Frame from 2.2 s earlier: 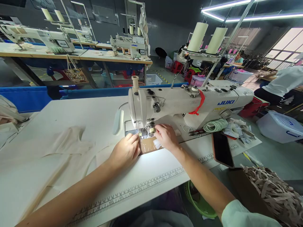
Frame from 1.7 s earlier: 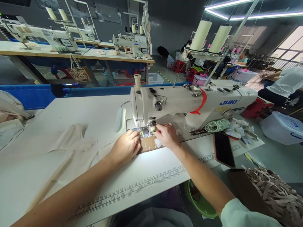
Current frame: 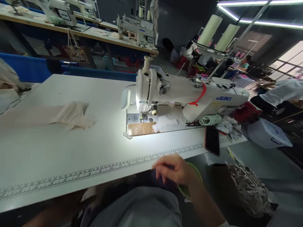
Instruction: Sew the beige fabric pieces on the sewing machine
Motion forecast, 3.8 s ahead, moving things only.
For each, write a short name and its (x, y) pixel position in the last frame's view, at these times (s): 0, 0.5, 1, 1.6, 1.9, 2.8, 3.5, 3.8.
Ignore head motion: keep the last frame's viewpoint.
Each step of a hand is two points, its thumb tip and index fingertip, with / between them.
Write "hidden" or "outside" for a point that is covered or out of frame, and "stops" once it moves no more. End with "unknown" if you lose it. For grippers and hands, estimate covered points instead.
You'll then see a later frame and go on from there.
sheer beige fabric piece: hidden hidden hidden (77, 116) (80, 115) (111, 139) (111, 137) (112, 137)
small white mesh piece: (163, 122) (165, 121) (163, 122) (164, 122) (162, 123) (137, 126) (138, 126) (139, 123)
right hand: (155, 165)/(151, 168) (168, 119)/(167, 121) (167, 122)/(167, 123) (169, 119)/(168, 120) (167, 121)/(163, 122) (138, 134)/(139, 132) (138, 131)/(138, 130) (138, 130)/(139, 132)

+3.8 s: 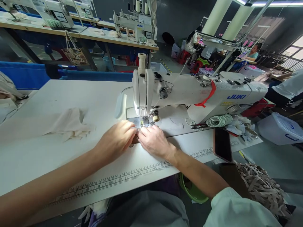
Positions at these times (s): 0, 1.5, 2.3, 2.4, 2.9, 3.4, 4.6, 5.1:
sheer beige fabric piece: (111, 146) (111, 137) (110, 131) (108, 131) (106, 161) hidden (73, 150) (73, 150)
sheer beige fabric piece: hidden hidden hidden hidden hidden hidden (59, 123) (88, 147)
small white mesh piece: (140, 129) (144, 124) (145, 123) (143, 124) (137, 135) (133, 141) (133, 139) (137, 135)
left hand: (134, 133)/(137, 135) (139, 133)/(140, 133) (137, 127)/(140, 126) (133, 125)/(133, 127) (135, 137)/(130, 144) unknown
right hand: (140, 136)/(141, 138) (150, 121)/(151, 126) (152, 120)/(155, 127) (150, 122)/(153, 129) (133, 140)/(141, 137) (140, 134)/(139, 138) (149, 137)/(143, 139) unknown

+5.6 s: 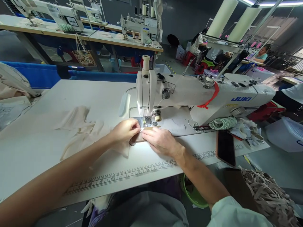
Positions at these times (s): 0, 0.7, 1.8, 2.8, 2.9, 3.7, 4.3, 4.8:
sheer beige fabric piece: (78, 145) (78, 145) (78, 145) (78, 145) (78, 145) (80, 169) (92, 210) hidden
sheer beige fabric piece: (118, 149) (119, 149) (108, 136) (108, 133) (107, 132) (114, 147) (124, 197) hidden
small white mesh piece: (142, 131) (141, 131) (148, 125) (148, 125) (148, 124) (131, 129) hidden hidden
left hand: (139, 129)/(136, 131) (139, 129)/(136, 132) (141, 133)/(143, 134) (142, 131)/(142, 132) (142, 131)/(142, 132) (125, 130)/(119, 135) unknown
right hand: (149, 139)/(142, 139) (151, 136)/(144, 133) (162, 126)/(155, 125) (153, 120)/(155, 124) (153, 120)/(154, 125) (113, 189)/(116, 158) (138, 181)/(139, 183) (151, 212)/(144, 209)

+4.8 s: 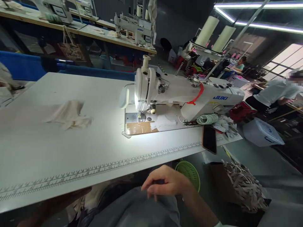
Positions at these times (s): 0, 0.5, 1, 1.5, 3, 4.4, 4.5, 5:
sheer beige fabric piece: hidden hidden hidden hidden (113, 136) (109, 125) (111, 123) (115, 117)
small white mesh piece: (163, 122) (160, 122) (165, 119) (162, 122) (137, 124) (138, 123) (140, 121) (143, 120)
right hand: (147, 192)/(141, 193) (165, 119)/(164, 122) (166, 120)/(165, 121) (167, 122)/(165, 124) (138, 131)/(140, 131) (141, 127)/(140, 126) (145, 122)/(144, 123) (149, 120)/(148, 121)

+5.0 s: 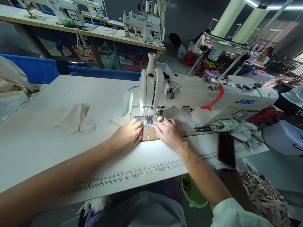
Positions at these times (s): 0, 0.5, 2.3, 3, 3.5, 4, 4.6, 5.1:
sheer beige fabric piece: (119, 122) (119, 122) (84, 155) (78, 144) stops
sheer beige fabric piece: hidden hidden hidden (71, 128) (59, 120) (81, 147) (124, 148) (123, 148)
small white mesh piece: (148, 125) (149, 124) (138, 135) hidden hidden (136, 136) (145, 130) (144, 129)
left hand: (141, 131)/(144, 131) (142, 131)/(143, 131) (112, 131)/(106, 137) (69, 130)/(76, 122) (30, 109)/(25, 113) (97, 140)/(94, 145) (144, 129)/(138, 133) (141, 128)/(138, 131)
right hand: (155, 125)/(153, 126) (155, 118)/(157, 123) (145, 130)/(145, 135) unknown

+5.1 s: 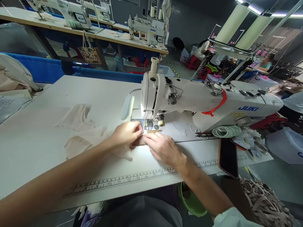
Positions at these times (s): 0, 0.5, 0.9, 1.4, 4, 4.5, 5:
sheer beige fabric piece: (77, 146) (77, 146) (77, 146) (77, 146) outside hidden hidden
sheer beige fabric piece: (122, 151) (123, 152) (105, 136) (106, 137) outside hidden hidden
left hand: (142, 131)/(138, 134) (141, 130)/(139, 133) (141, 129)/(139, 133) (140, 139)/(144, 135) unknown
right hand: (151, 144)/(146, 143) (154, 138)/(147, 135) (151, 139)/(147, 139) (154, 135)/(149, 133) outside (137, 188)/(139, 189) (174, 129)/(171, 130)

